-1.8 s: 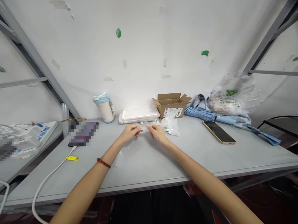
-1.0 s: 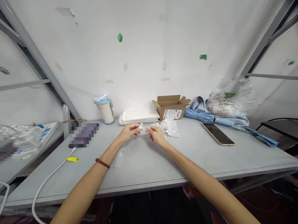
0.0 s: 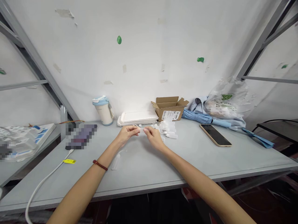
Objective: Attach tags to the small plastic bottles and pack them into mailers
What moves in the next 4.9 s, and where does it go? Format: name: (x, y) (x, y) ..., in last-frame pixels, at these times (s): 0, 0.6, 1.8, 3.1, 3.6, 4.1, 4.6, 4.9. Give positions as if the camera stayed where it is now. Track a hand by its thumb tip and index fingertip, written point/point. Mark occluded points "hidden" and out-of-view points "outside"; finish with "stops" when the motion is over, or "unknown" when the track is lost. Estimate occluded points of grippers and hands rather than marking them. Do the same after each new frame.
small clear plastic bottle: (142, 131) (142, 131) (161, 124) hidden hidden hidden hidden hidden
small clear plastic bottle: (116, 162) (116, 162) (116, 162) (132, 142) (138, 130) (136, 132) (140, 132) (141, 132)
left hand: (140, 130)/(140, 130) (141, 128)/(140, 135) (138, 131)/(142, 125) (135, 129)/(134, 126) (135, 128)/(136, 128) (134, 127)/(136, 128) (137, 129)/(139, 129) (138, 131)/(140, 130)
right hand: (145, 129)/(142, 131) (146, 128)/(142, 129) (160, 122)/(161, 122) (131, 149)/(130, 147) (138, 138)/(134, 134) (139, 140)/(137, 139) (145, 131)/(145, 130) (145, 129)/(146, 131)

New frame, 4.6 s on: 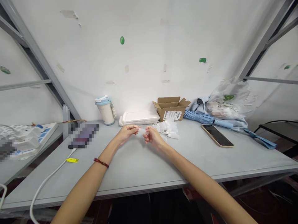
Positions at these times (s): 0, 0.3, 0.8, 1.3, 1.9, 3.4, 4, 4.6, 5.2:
right hand: (147, 131)/(147, 129) (147, 129)/(148, 130) (147, 128)/(147, 129) (145, 129)/(145, 130) (145, 129)/(149, 136) (145, 130)/(144, 134) (150, 129)/(146, 123) stops

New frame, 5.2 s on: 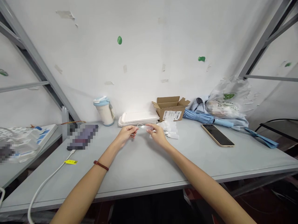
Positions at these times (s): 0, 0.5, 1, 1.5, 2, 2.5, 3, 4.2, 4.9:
small clear plastic bottle: (142, 128) (143, 128) (143, 128) (143, 130) (143, 131) (143, 130) (133, 131) hidden hidden
small clear plastic bottle: hidden hidden hidden hidden hidden hidden (152, 132) (149, 127) (146, 128)
left hand: (139, 128)/(138, 131) (138, 127)/(137, 131) (138, 127)/(138, 130) (140, 129)/(139, 132) (141, 130)/(139, 133) (140, 129)/(140, 132) (130, 129)/(127, 132) (139, 127)/(139, 129) (140, 127)/(140, 131)
right hand: (148, 130)/(145, 125) (147, 131)/(144, 126) (147, 131)/(145, 126) (148, 132)/(144, 128) (148, 133)/(144, 129) (148, 132)/(144, 128) (154, 129)/(151, 127) (152, 124)/(151, 124) (150, 126)/(148, 125)

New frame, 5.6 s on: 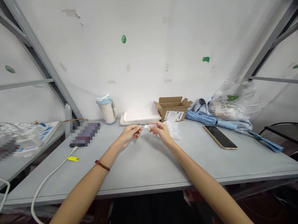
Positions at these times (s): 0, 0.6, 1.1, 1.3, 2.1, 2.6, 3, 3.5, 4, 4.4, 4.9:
small clear plastic bottle: (147, 127) (145, 129) (145, 131) (145, 131) (130, 132) (132, 129) stops
small clear plastic bottle: hidden hidden hidden hidden hidden hidden (151, 127) (150, 125) (143, 128) stops
left hand: (142, 126)/(141, 131) (143, 127)/(140, 133) (144, 130)/(141, 135) (144, 130)/(141, 135) (127, 130)/(124, 134) (131, 130)/(131, 127) (133, 131)/(133, 132) (133, 132)/(134, 129) (140, 132)/(139, 134) stops
right hand: (151, 126)/(149, 126) (149, 128)/(148, 127) (148, 131)/(147, 130) (148, 132)/(146, 130) (153, 131)/(148, 127) (152, 131)/(149, 131) (153, 133)/(149, 134) (152, 125)/(150, 125) (147, 127)/(147, 126) (149, 126)/(149, 125) (147, 128)/(148, 127)

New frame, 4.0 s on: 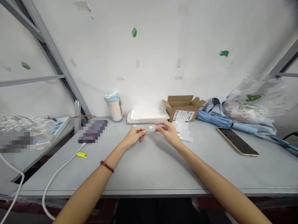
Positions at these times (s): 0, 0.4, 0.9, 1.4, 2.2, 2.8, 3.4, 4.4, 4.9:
small clear plastic bottle: (151, 128) (153, 126) (152, 128) (152, 129) (152, 129) (151, 131) (151, 133) (150, 132) (138, 131)
left hand: (148, 131)/(147, 134) (148, 131)/(146, 133) (147, 130)/(145, 133) (147, 130)/(145, 133) (147, 130)/(144, 133) (148, 131)/(145, 134) (147, 132)/(145, 135) (143, 132)/(142, 135) (132, 130)/(129, 134)
right hand: (156, 127)/(155, 125) (157, 125)/(157, 124) (155, 127)/(156, 126) (156, 128)/(156, 127) (156, 127)/(157, 127) (155, 129)/(155, 129) (155, 132)/(155, 132) (153, 134)/(154, 130) (164, 128)/(166, 125)

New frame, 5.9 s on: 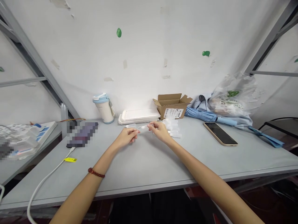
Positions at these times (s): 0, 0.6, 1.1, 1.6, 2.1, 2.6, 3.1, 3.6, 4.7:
right hand: (148, 125)/(148, 127) (147, 126)/(147, 130) (146, 126)/(147, 131) (147, 125)/(148, 131) (145, 127)/(146, 132) (145, 127)/(146, 132) (146, 126)/(146, 131) (146, 126)/(147, 133) (146, 124)/(149, 134)

